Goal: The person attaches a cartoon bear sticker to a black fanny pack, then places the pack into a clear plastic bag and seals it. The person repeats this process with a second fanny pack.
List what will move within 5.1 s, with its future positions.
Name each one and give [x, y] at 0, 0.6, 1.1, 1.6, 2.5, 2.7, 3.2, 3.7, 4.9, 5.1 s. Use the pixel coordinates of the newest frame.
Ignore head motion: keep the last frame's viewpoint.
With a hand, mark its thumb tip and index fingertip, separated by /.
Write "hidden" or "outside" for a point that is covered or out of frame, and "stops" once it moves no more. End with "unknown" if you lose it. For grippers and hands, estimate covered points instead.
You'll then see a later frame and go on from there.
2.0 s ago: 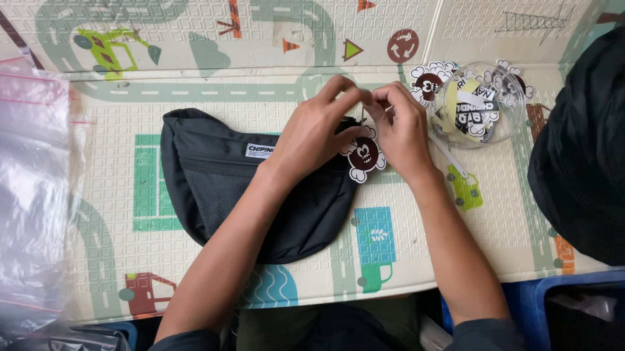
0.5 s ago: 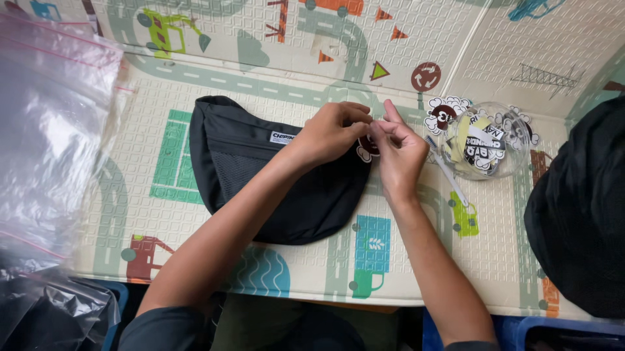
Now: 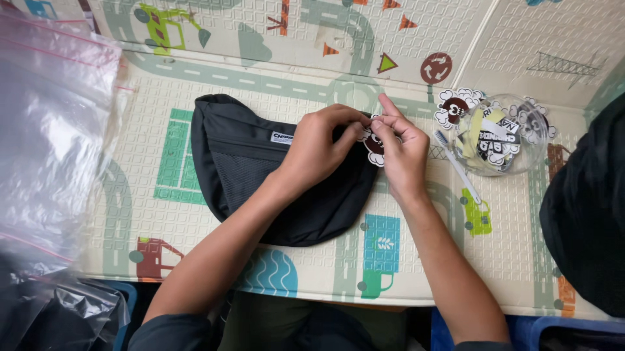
black fanny pack: [275, 171] [275, 171] [275, 171] [279, 170] [278, 173] [276, 172] [275, 177] [250, 193] stops
cartoon skull-and-bones tag: [376, 143] [374, 150] [376, 151] [388, 134] [389, 136] [383, 150] [357, 157] [442, 188] stops
clear plastic zip bag: hidden hidden hidden hidden hidden hidden hidden hidden [15, 139] [28, 130]
left hand: [359, 125]/[368, 123] [362, 128]/[363, 133] [358, 124]/[361, 124] [365, 120]/[365, 108] [358, 135]/[364, 130] [352, 136]/[343, 129] [331, 124]/[331, 110] [311, 149]/[298, 113] [59, 134]/[56, 108] [148, 99]/[102, 76]
right hand: [373, 124]/[367, 121] [373, 131]/[368, 129] [370, 126]/[368, 129] [372, 112]/[380, 120] [389, 114]/[388, 117] [390, 132]/[394, 105] [357, 151]/[369, 115] [307, 159]/[313, 120] [236, 209]/[218, 167] [239, 208]/[220, 164]

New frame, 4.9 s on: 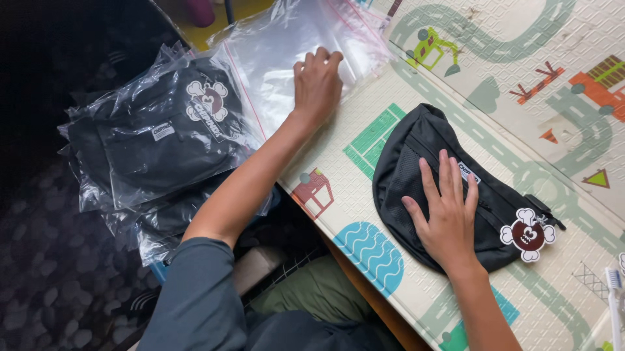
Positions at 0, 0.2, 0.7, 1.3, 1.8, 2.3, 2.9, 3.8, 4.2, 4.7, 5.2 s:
black fanny pack: [449, 193] [449, 193] [468, 201] [514, 239] [514, 240] [521, 240] [503, 235] [473, 249] [475, 230] [470, 204] [467, 200]
cartoon skull-and-bones tag: [527, 235] [527, 235] [527, 235] [527, 235] [527, 235] [527, 235] [527, 235] [527, 235] [622, 311] [613, 295] [596, 290]
clear plastic zip bag: [303, 63] [307, 62] [350, 80] [367, 120] [369, 126] [410, 151] [444, 117] [450, 140] [436, 156] [454, 155] [456, 153]
left hand: [324, 75]/[337, 59] [384, 87]/[371, 56] [390, 120]/[389, 118] [425, 154]/[418, 136] [417, 145]/[403, 140] [441, 200]/[426, 195] [441, 138]/[462, 131] [413, 206]/[493, 204] [410, 222]/[487, 209] [419, 234]/[510, 224] [414, 222]/[487, 207]
right hand: [406, 198]/[422, 161] [408, 199]/[424, 161] [425, 204]/[441, 173] [467, 193]/[500, 165] [469, 186]/[478, 171] [456, 190]/[451, 187] [518, 190]/[545, 187] [493, 206]/[508, 191] [484, 202]/[532, 160] [491, 196]/[543, 156] [485, 221]/[535, 161]

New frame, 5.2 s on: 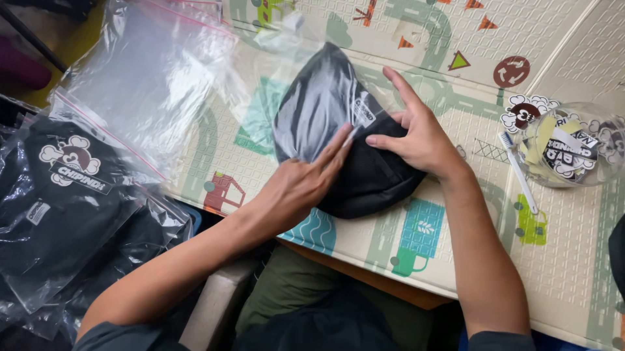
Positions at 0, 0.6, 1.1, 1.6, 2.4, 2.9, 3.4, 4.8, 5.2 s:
black fanny pack: [347, 138] [340, 127] [343, 105] [346, 96] [353, 100] [336, 129] [334, 116] [336, 124] [336, 124]
cartoon skull-and-bones tag: [454, 165] [448, 168] [445, 124] [411, 93] [407, 104] [395, 119] hidden [402, 113] [402, 113]
clear plastic zip bag: [303, 102] [318, 106] [311, 94] [314, 89] [351, 105] [338, 132] [339, 122] [342, 128] [346, 128]
left hand: [305, 182]/[350, 138] [337, 176]/[376, 143] [363, 135]/[381, 81] [372, 115]/[385, 45] [410, 137]/[431, 118] [328, 166]/[298, 116] [433, 123]/[416, 73] [437, 155]/[442, 128] [434, 159]/[449, 133]
right hand: [367, 150]/[379, 77] [420, 165]/[418, 131] [444, 110]/[446, 99] [417, 94]/[414, 85] [425, 100]/[418, 111] [418, 118]/[432, 96] [421, 101]/[431, 72] [437, 96]/[436, 93] [447, 90]/[443, 89]

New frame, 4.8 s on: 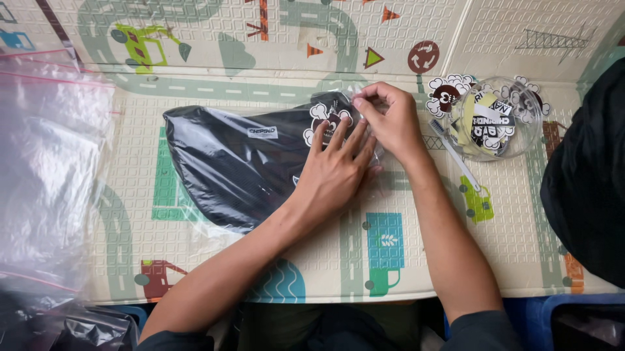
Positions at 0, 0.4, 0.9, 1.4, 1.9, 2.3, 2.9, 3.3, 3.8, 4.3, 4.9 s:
black fanny pack: [262, 161] [262, 161] [262, 161] [262, 161] [266, 168] [265, 172] [265, 181] stops
cartoon skull-and-bones tag: [329, 128] [329, 128] [329, 128] [329, 128] [334, 127] [320, 129] [320, 143] [322, 144] stops
clear plastic zip bag: [271, 161] [275, 162] [273, 163] [272, 164] [274, 167] [272, 169] [272, 176] stops
left hand: [376, 166]/[373, 136] [375, 171]/[381, 142] [373, 167]/[379, 148] [380, 187]/[379, 151] [342, 140]/[314, 94] [344, 144]/[324, 88] [353, 100]/[344, 94] [348, 88]/[348, 89] stops
right hand: [358, 100]/[356, 96] [366, 95]/[362, 93] [362, 96]/[358, 96] [354, 103]/[367, 77] [355, 115]/[367, 83] [345, 119]/[356, 70] [348, 111]/[350, 111] [355, 119]/[354, 114] [353, 105]/[356, 102] [353, 107]/[358, 103] [355, 107]/[360, 105]

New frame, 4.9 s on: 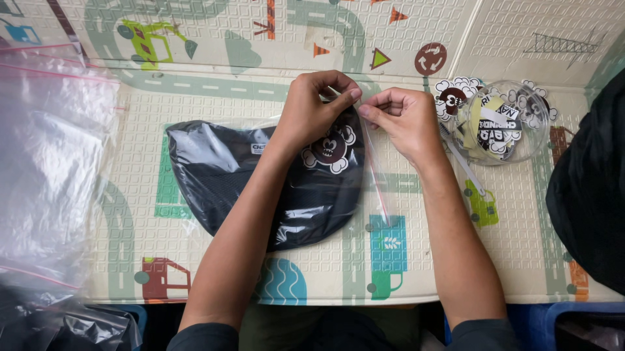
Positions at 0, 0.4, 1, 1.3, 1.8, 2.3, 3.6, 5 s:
cartoon skull-and-bones tag: [329, 148] [329, 149] [329, 149] [330, 150] [331, 148] [330, 149] [330, 151] [358, 163]
left hand: [357, 91]/[358, 90] [359, 90]/[359, 91] [352, 90]/[355, 90] [350, 90]/[353, 90] [351, 87]/[350, 88] [352, 85]/[351, 88] [354, 89]/[351, 91] [360, 150]/[361, 117]
right hand: [360, 108]/[365, 106] [357, 102]/[359, 101] [361, 96]/[360, 96] [356, 101]/[359, 100] [360, 103]/[361, 103] [359, 103]/[361, 104] [358, 99]/[358, 99] [512, 118]/[510, 112]

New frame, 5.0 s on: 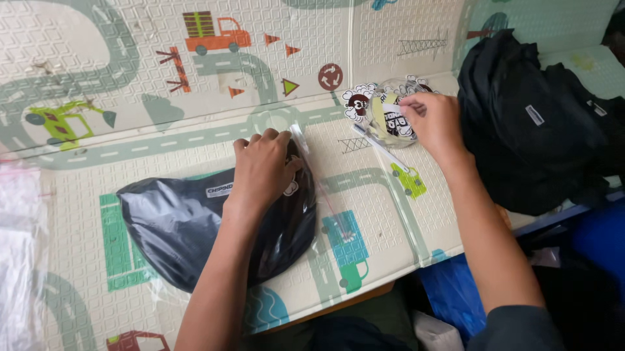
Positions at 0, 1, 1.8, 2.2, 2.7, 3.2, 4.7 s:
black rectangular logo sticker: hidden hidden hidden [413, 105] [380, 133] [345, 163] [339, 164]
left hand: [293, 166]/[285, 139] [299, 158]/[289, 139] [298, 158]/[288, 139] [306, 148]/[300, 128] [315, 148]/[312, 133] [303, 151]/[303, 136] [296, 172]/[293, 169]
right hand: [403, 108]/[400, 103] [403, 115]/[399, 112] [409, 107]/[406, 107] [423, 104]/[423, 97] [413, 102]/[409, 96] [402, 128]/[398, 112] [344, 174]/[343, 163]

